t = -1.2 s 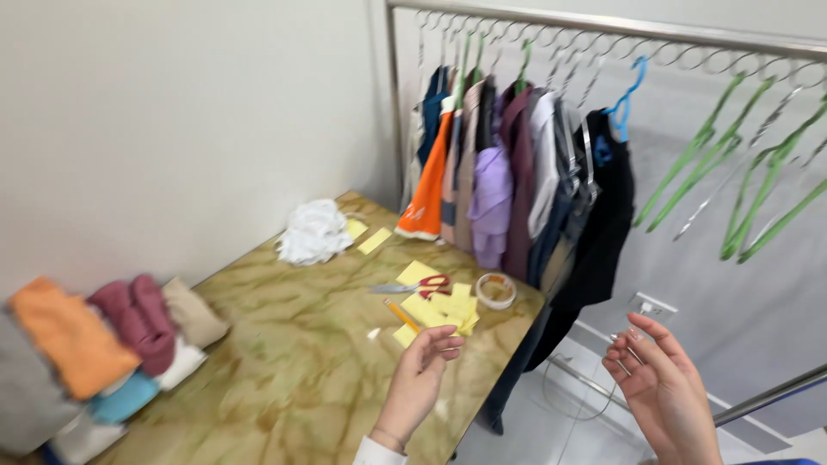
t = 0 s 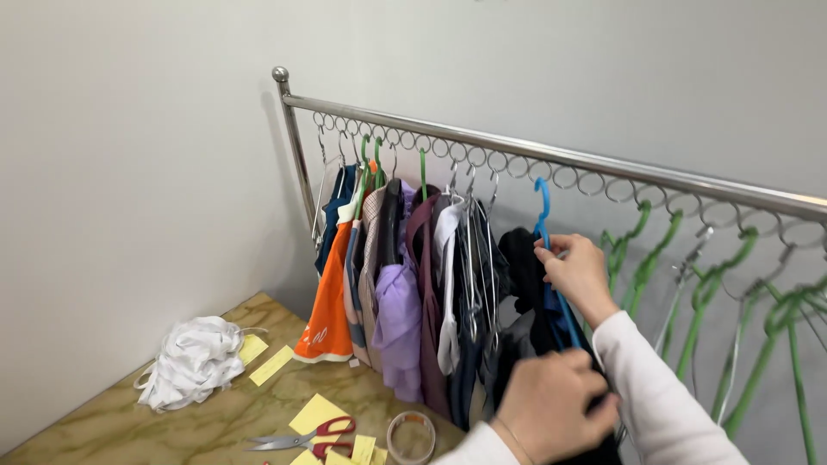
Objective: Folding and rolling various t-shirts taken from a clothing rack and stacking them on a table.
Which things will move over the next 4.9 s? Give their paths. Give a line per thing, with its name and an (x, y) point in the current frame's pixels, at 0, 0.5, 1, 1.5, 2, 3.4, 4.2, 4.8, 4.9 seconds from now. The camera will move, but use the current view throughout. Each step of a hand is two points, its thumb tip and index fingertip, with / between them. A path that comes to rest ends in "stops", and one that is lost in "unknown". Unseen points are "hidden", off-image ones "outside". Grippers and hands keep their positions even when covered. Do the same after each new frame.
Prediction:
black printed t-shirt: (540, 329) (562, 400) (562, 410) (548, 423) outside outside outside outside outside
blue plastic hanger: (556, 278) (645, 368) (605, 302) (597, 314) (597, 314) hidden hidden hidden hidden
left hand: (616, 402)/(596, 397) (607, 445)/(563, 453) (570, 371)/(542, 387) (551, 369)/(518, 388) outside unknown
right hand: (540, 250)/(534, 250) (578, 291)/(575, 305) (587, 248)/(589, 255) (594, 272)/(607, 253) outside outside outside (168, 463)/(188, 448) outside/(193, 461)

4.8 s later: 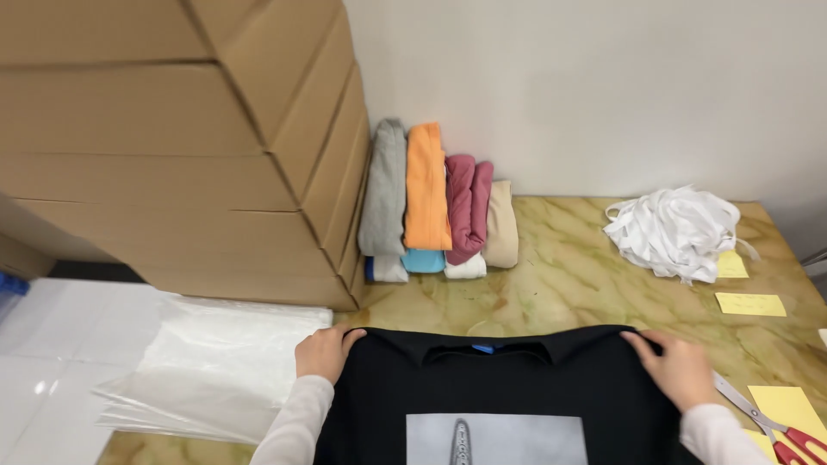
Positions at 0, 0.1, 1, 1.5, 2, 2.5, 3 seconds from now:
black printed t-shirt: (498, 407) (494, 399) (489, 430) (491, 450) (479, 415) (503, 428) (514, 422)
left hand: (363, 330)/(352, 333) (369, 330)/(358, 340) (286, 430)/(268, 431) (284, 398)/(276, 408) (270, 421)/(267, 434) (462, 419)/(449, 385) (412, 382)/(397, 344)
right hand: (627, 339)/(638, 336) (609, 339)/(620, 341) (721, 417)/(745, 424) (488, 394)/(494, 366) (359, 392)/(350, 361) (465, 370)/(458, 374) (455, 400)/(458, 382)

